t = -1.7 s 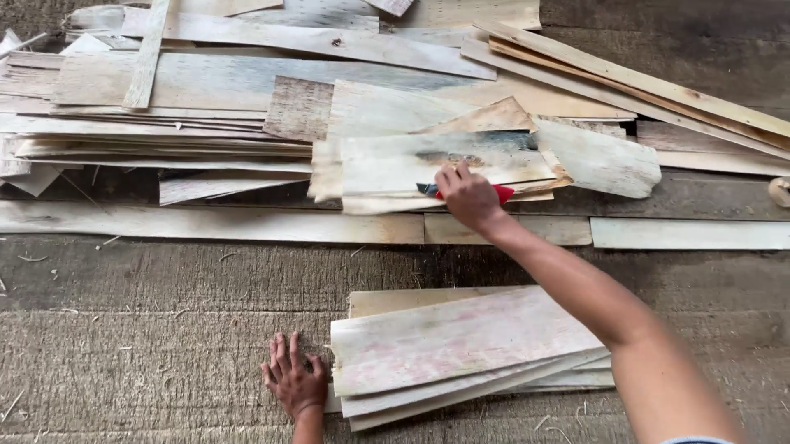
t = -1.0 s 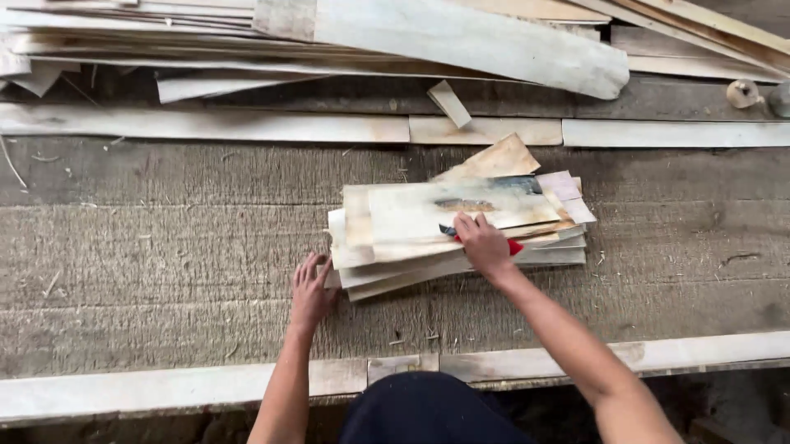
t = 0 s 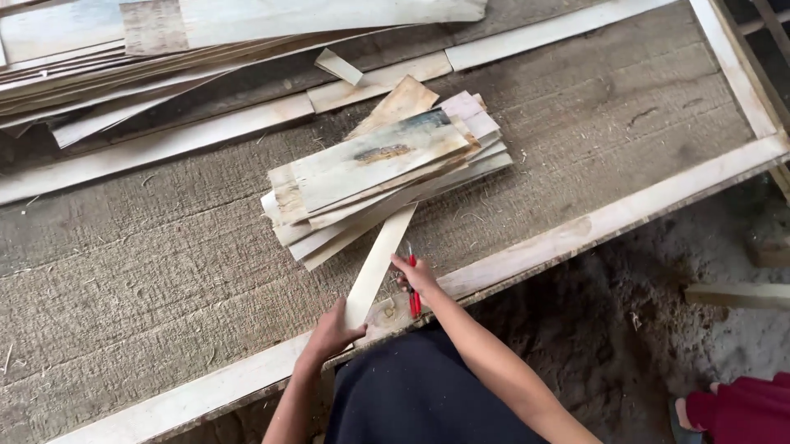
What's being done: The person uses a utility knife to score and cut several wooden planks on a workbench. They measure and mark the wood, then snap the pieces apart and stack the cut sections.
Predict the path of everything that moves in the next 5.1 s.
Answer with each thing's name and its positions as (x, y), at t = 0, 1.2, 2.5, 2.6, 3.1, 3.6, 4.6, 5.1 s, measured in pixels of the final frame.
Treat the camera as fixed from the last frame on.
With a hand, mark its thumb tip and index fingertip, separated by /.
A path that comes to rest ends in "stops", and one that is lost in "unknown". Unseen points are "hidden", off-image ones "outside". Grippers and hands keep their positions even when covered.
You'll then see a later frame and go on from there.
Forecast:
red utility knife: (413, 284) (496, 251) (548, 156) (555, 153) (554, 180) (553, 204) (567, 226) (591, 208)
narrow pale wood strip: (379, 263) (480, 221) (459, 226) (459, 226) (459, 226) (459, 226) (459, 226) (452, 226)
short brown veneer piece with a rough end: (389, 116) (389, 116) (445, 83) (465, 111) (465, 169) (472, 186) (489, 204) (523, 180)
left hand: (372, 330)/(353, 311) (397, 185)/(390, 178) (422, 104)/(422, 114) (449, 130)/(447, 139) (453, 210)/(422, 168) (424, 201)/(412, 188) (417, 216)/(419, 210) (459, 250)/(444, 232)
right hand: (391, 257)/(397, 264) (480, 228)/(488, 238) (544, 125)/(524, 135) (554, 117)/(533, 131) (535, 162)/(535, 164) (535, 183)/(536, 184) (552, 202)/(552, 206) (584, 183)/(582, 187)

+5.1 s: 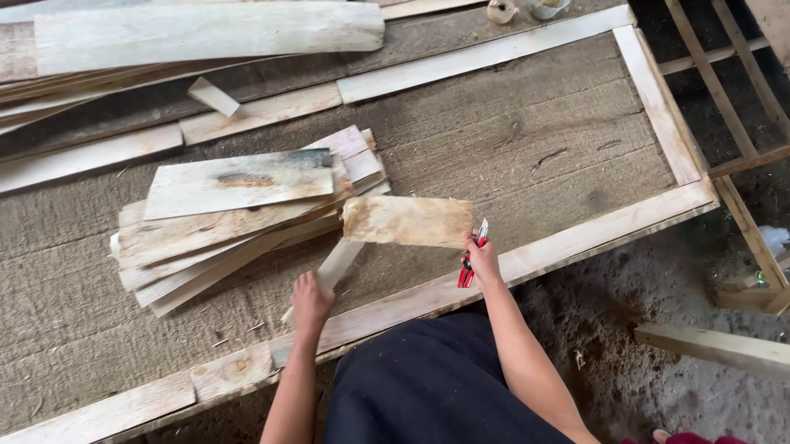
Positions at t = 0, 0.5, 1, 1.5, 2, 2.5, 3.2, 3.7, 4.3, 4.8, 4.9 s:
red utility knife: (472, 258) (543, 203) (540, 231) (525, 209) (511, 214) (480, 237) (524, 192) (526, 173) (527, 162) (541, 178) (545, 181)
narrow pale wood strip: (333, 266) (374, 239) (424, 185) (450, 180) (397, 216) (406, 184) (441, 158) (458, 146) stops
short brown veneer piece with a rough end: (409, 222) (481, 174) (509, 151) (496, 158) (493, 162) (461, 179) stops
left hand: (332, 294)/(317, 275) (375, 292)/(348, 271) (446, 234)/(428, 222) (470, 215)/(452, 206) (417, 252)/(400, 245) (423, 222)/(403, 212) (451, 199)/(437, 186) (481, 175)/(457, 167) stops
right hand: (464, 231)/(466, 234) (539, 180)/(538, 182) (512, 220)/(511, 225) (505, 193)/(517, 192) (500, 193)/(505, 196) (459, 222)/(458, 224) (516, 188)/(512, 188) (525, 172)/(522, 180) (530, 169)/(527, 177) (543, 186)/(540, 193) (547, 188)/(544, 199)

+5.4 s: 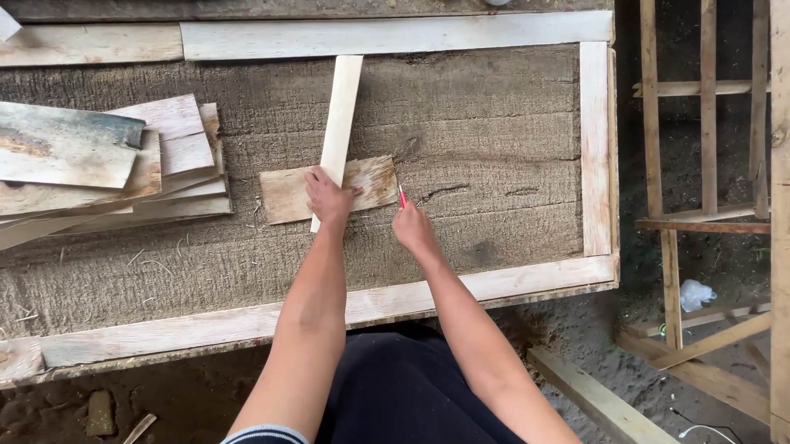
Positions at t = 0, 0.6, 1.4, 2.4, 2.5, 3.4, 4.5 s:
red utility knife: (404, 202) (406, 232) (431, 238) (403, 205) (415, 202) (410, 234) (400, 236)
narrow pale wood strip: (336, 142) (338, 144) (350, 153) (352, 185) (355, 184) (372, 186) (363, 188)
left hand: (356, 190)/(322, 173) (358, 190)/(325, 176) (361, 205)/(340, 187) (355, 225)/(344, 210) (357, 225)/(348, 211) (371, 216)/(356, 204) (373, 211)/(361, 174)
right hand: (399, 213)/(402, 217) (402, 244)/(402, 247) (417, 235)/(415, 235) (393, 216)/(399, 215) (401, 209)/(407, 209) (393, 235)/(396, 229) (380, 236)/(382, 231)

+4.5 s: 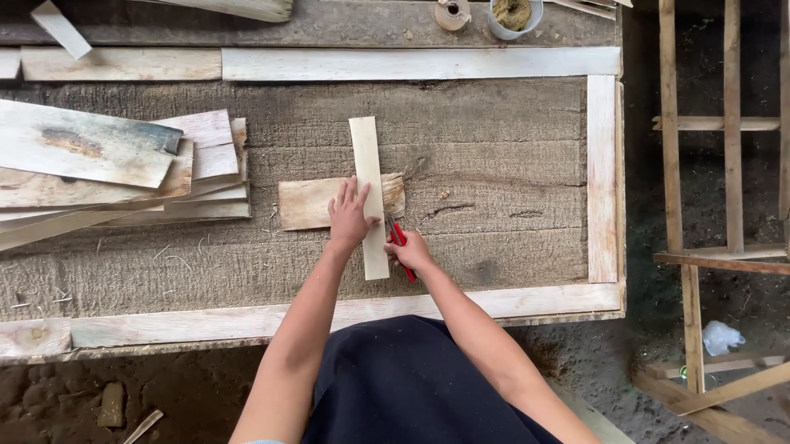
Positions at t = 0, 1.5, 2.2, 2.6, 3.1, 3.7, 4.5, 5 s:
red utility knife: (402, 247) (401, 245) (401, 244) (409, 243) (408, 237) (402, 210) (404, 228) (405, 228)
right hand: (383, 245)/(386, 240) (386, 247)/(387, 244) (386, 247)/(389, 246) (395, 239)/(397, 238) (402, 237)/(405, 232) (394, 232)/(399, 232) (387, 252)/(396, 248) (388, 252)/(397, 248)

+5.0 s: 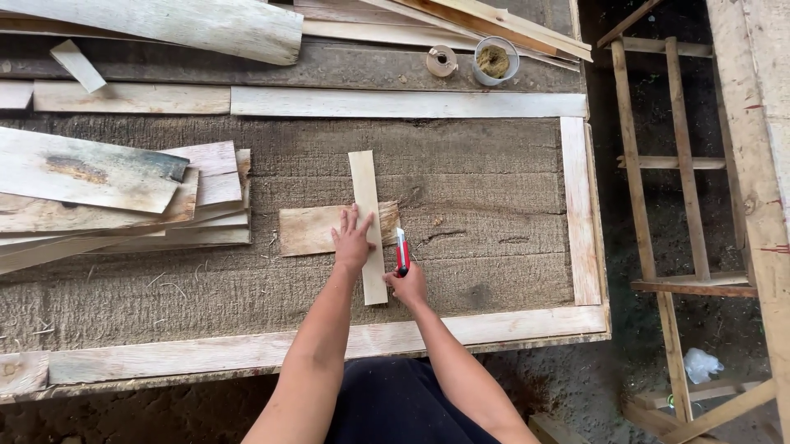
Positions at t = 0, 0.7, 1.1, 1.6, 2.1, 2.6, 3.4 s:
red utility knife: (402, 254) (402, 254) (402, 254) (392, 230) (383, 217) (384, 249) (379, 221)
right hand: (387, 277)/(395, 274) (386, 278)/(395, 274) (387, 278)/(395, 275) (383, 244)/(392, 242) (374, 236)/(384, 234) (381, 268)/(389, 265) (370, 235)/(376, 208)

